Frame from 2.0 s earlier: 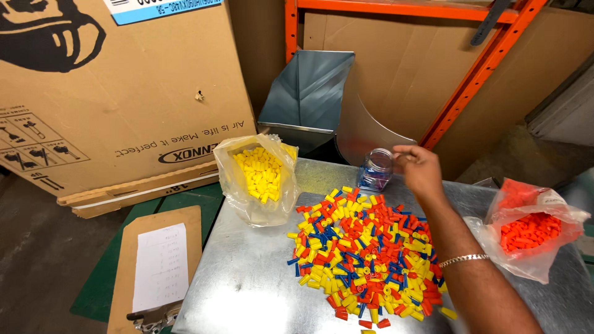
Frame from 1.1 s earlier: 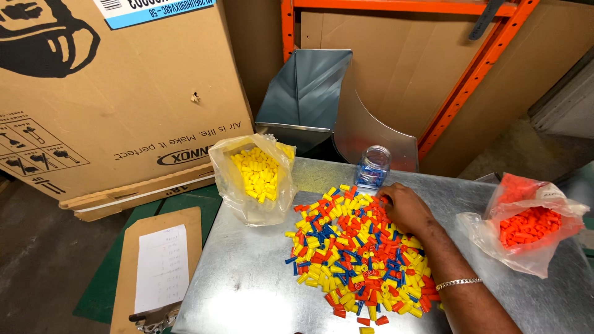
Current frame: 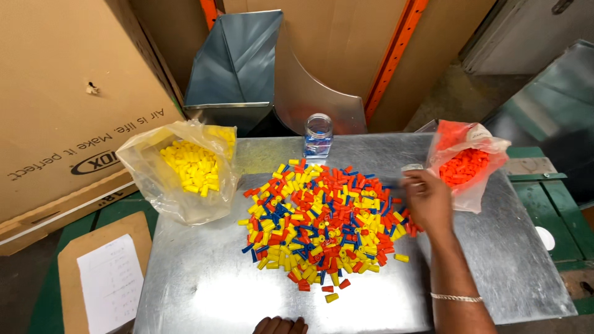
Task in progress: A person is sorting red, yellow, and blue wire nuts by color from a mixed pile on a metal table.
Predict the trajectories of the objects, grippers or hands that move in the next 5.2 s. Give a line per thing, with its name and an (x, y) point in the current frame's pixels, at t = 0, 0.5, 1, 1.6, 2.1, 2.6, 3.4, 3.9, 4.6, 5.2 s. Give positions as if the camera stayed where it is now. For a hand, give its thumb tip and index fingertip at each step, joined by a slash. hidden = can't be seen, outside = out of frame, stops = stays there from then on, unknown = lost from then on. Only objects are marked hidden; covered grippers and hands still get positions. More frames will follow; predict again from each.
red wire nut: hidden (358, 181) (382, 173) hidden hidden hidden hidden hidden hidden hidden
blue wire nut: hidden hidden hidden (385, 186) (385, 186) (363, 184) (342, 169) hidden hidden hidden
yellow wire nut: hidden hidden hidden hidden (277, 168) (277, 168) (277, 168) (277, 168) (271, 169) (203, 148)
right hand: (407, 184)/(404, 175) (355, 187)/(355, 173) (391, 173)/(389, 173) (482, 158)/(473, 166) (394, 189)/(394, 200) (364, 188)/(364, 177) (348, 161)/(342, 162) (300, 143)/(295, 140) (273, 171)/(268, 166) (187, 161)/(191, 148)

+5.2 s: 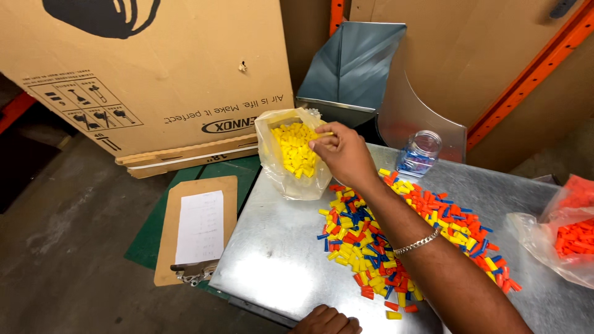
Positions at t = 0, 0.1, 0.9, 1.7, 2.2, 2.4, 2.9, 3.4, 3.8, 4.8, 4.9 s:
red wire nut: hidden hidden (358, 189) outside hidden hidden hidden hidden hidden hidden hidden
yellow wire nut: hidden hidden hidden hidden hidden hidden hidden hidden (405, 217) (315, 160) hidden
left hand: outside/(356, 327) (361, 332)/(353, 327) (362, 331)/(354, 327) (357, 330)/(355, 324) (356, 331)/(354, 325) (362, 330)/(360, 323) (386, 310)/(381, 305) (404, 229)/(403, 212) (406, 233)/(411, 218) (322, 162)/(317, 156) (366, 187)/(361, 176)
right hand: (310, 144)/(315, 133) (317, 136)/(318, 126) (355, 194)/(356, 192) outside (584, 271)/(582, 269) (538, 283)/(536, 283) (533, 284)/(525, 290) (538, 288)/(533, 291) (536, 286)/(530, 291) (526, 290)/(522, 294) (523, 290)/(518, 295)

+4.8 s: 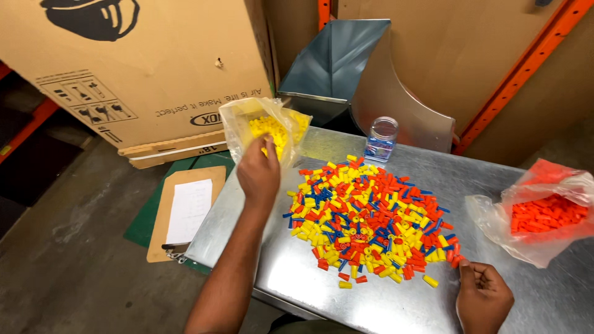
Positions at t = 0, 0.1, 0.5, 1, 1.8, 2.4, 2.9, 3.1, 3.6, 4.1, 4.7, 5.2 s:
yellow wire nut: hidden hidden hidden (336, 166) (257, 123) hidden hidden hidden hidden hidden hidden hidden
yellow wire nut: (352, 158) (352, 158) (352, 158) (352, 158) (352, 158) (352, 158) (353, 160) (357, 152) (290, 153) hidden hidden hidden
blue wire nut: hidden hidden hidden hidden hidden hidden hidden hidden (341, 162) (341, 162) (348, 142) (354, 126)
left hand: (270, 141)/(267, 135) (311, 163)/(309, 154) (332, 172)/(338, 156) (337, 169)/(333, 162) (266, 138)/(259, 124) (351, 160)/(353, 149) (355, 163)/(358, 155) (357, 154)/(357, 148) (291, 159)/(288, 150) (294, 141)/(293, 134) (339, 168)/(339, 158) (356, 128)/(354, 127)
right hand: (467, 261)/(464, 265) (464, 261)/(460, 266) (464, 262)/(460, 266) (461, 260)/(458, 267) (460, 257)/(458, 264) (459, 259)/(455, 264) (456, 261)/(454, 266) (457, 260)/(454, 265) (453, 257)/(452, 264) (448, 256)/(448, 262) (449, 262)/(446, 266) (446, 263)/(444, 268)

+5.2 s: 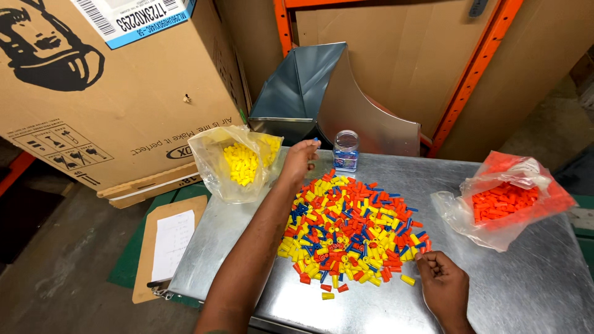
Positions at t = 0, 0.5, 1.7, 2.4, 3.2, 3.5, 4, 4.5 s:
blue wire nut: (316, 140) (335, 134) hidden hidden hidden hidden hidden hidden
red wire nut: hidden hidden hidden hidden hidden hidden (321, 169) (383, 193)
left hand: (318, 141)/(318, 140) (334, 135)/(335, 132) (321, 168)/(326, 168) (485, 214)/(493, 196) (325, 178)/(322, 173) (329, 184)/(327, 173) (315, 166)/(324, 170) (378, 191)/(382, 191)

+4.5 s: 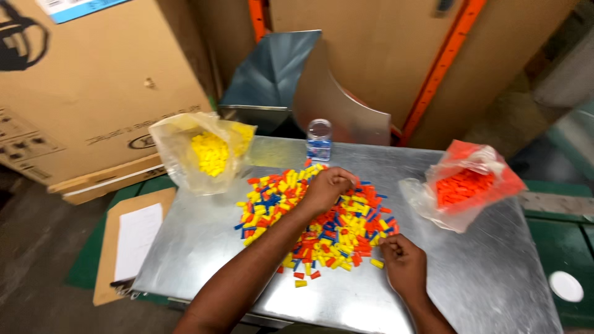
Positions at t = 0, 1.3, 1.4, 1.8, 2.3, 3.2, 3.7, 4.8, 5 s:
red wire nut: (307, 163) hidden hidden (292, 151) (355, 178) hidden hidden hidden hidden
left hand: (352, 181)/(356, 181) (310, 159)/(305, 162) (313, 162)/(305, 160) (301, 148)/(304, 156) (351, 173)/(354, 179) (363, 176)/(369, 178) (308, 168)/(306, 167) (302, 122)/(303, 121) (303, 151)/(306, 152)

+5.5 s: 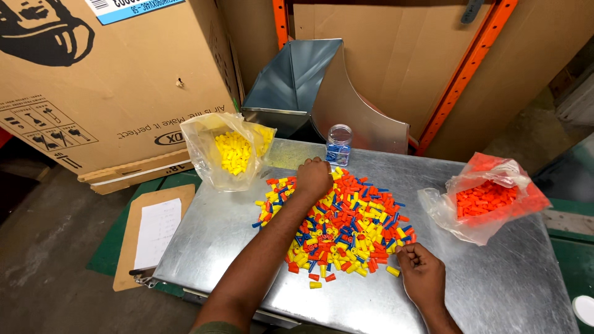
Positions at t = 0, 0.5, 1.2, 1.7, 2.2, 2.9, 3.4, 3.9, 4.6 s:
red wire nut: (271, 181) hidden hidden hidden (329, 172) hidden hidden hidden hidden
yellow wire nut: (339, 171) (339, 171) (339, 171) (339, 171) (339, 171) (339, 171) (339, 171) (337, 171) (280, 172)
left hand: (331, 177)/(328, 168) (263, 170)/(259, 164) (278, 184)/(278, 169) (274, 188)/(278, 177) (325, 169)/(330, 164) (462, 199)/(469, 204) (324, 179)/(337, 165) (330, 179)/(341, 163) (284, 175)/(280, 167)

